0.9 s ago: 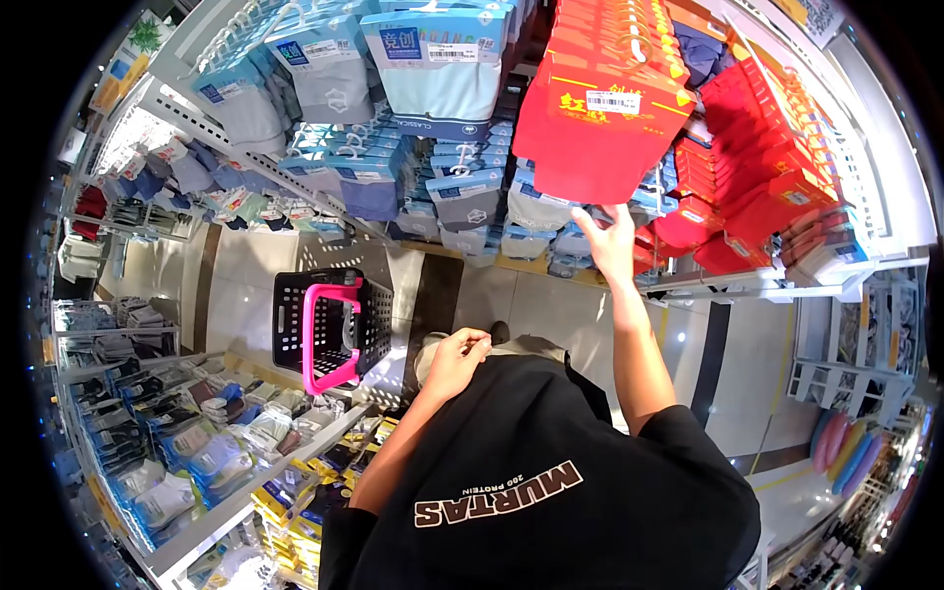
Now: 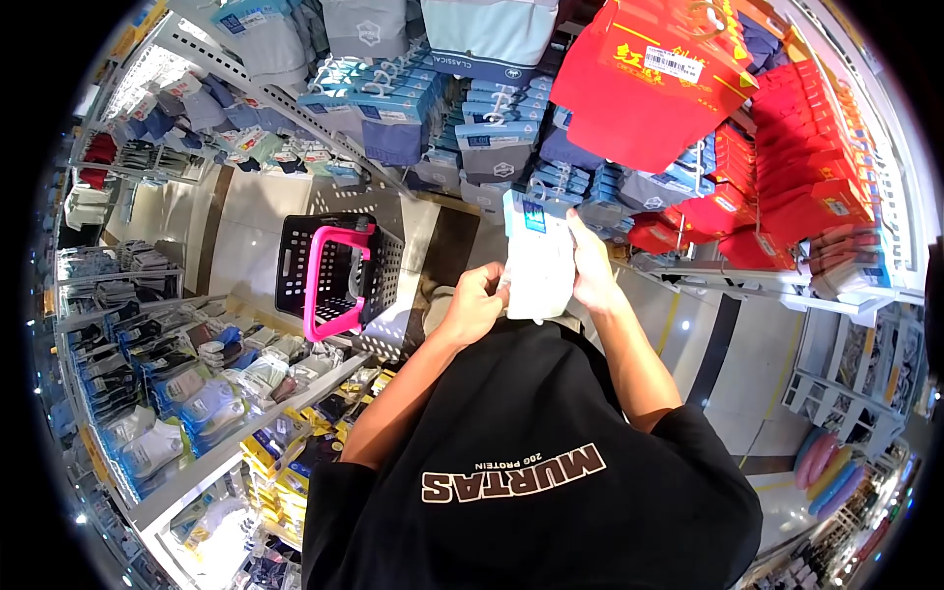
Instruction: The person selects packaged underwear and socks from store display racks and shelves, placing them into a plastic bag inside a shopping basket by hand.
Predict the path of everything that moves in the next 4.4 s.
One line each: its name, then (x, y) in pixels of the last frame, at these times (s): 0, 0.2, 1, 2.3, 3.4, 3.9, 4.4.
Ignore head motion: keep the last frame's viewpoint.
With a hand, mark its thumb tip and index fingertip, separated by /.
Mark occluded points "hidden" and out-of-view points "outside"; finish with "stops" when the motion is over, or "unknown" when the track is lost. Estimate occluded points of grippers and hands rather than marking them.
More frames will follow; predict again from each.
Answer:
light gray underwear pack with blue header: (538, 258) (550, 278) (611, 181) (573, 166) stops
dark gray underwear pack with blue header: (496, 152) (496, 152) (496, 152) (461, 150) (498, 212) (499, 152) (491, 150)
left hand: (517, 284)/(521, 282) (558, 289)/(549, 291) (510, 288)/(511, 284) (475, 296)/(475, 291) (498, 252)/(498, 248) (464, 247)/(460, 239) (418, 265)/(419, 264)
right hand: (570, 213)/(543, 219) (536, 240)/(515, 256) (630, 177)/(627, 168) (496, 157)/(517, 141) (533, 171)/(519, 168) (520, 144)/(538, 129) (522, 237)/(527, 234)

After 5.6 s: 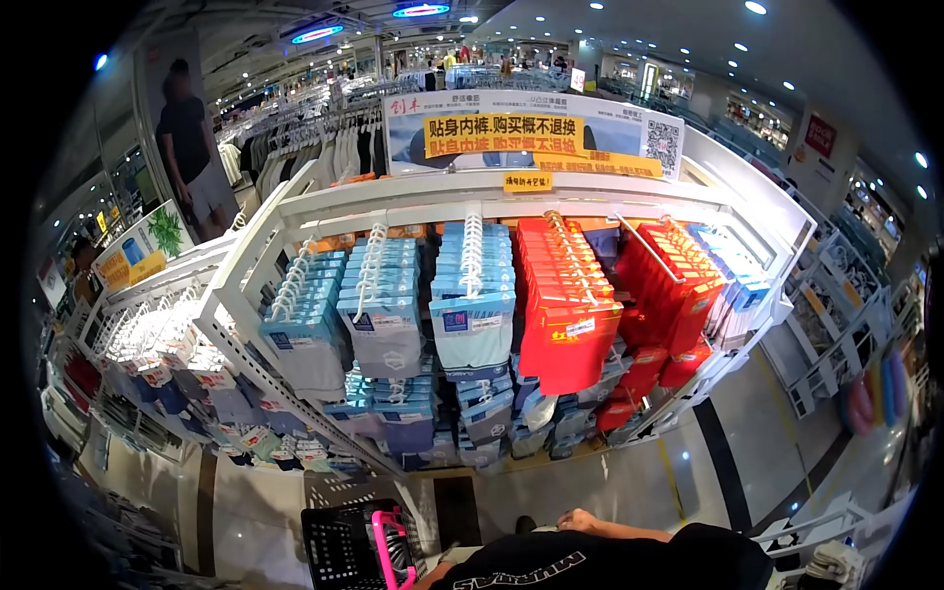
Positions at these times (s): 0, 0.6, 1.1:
left hand: (451, 554)/(455, 556) (454, 567)/(456, 566) (415, 563)/(417, 562)

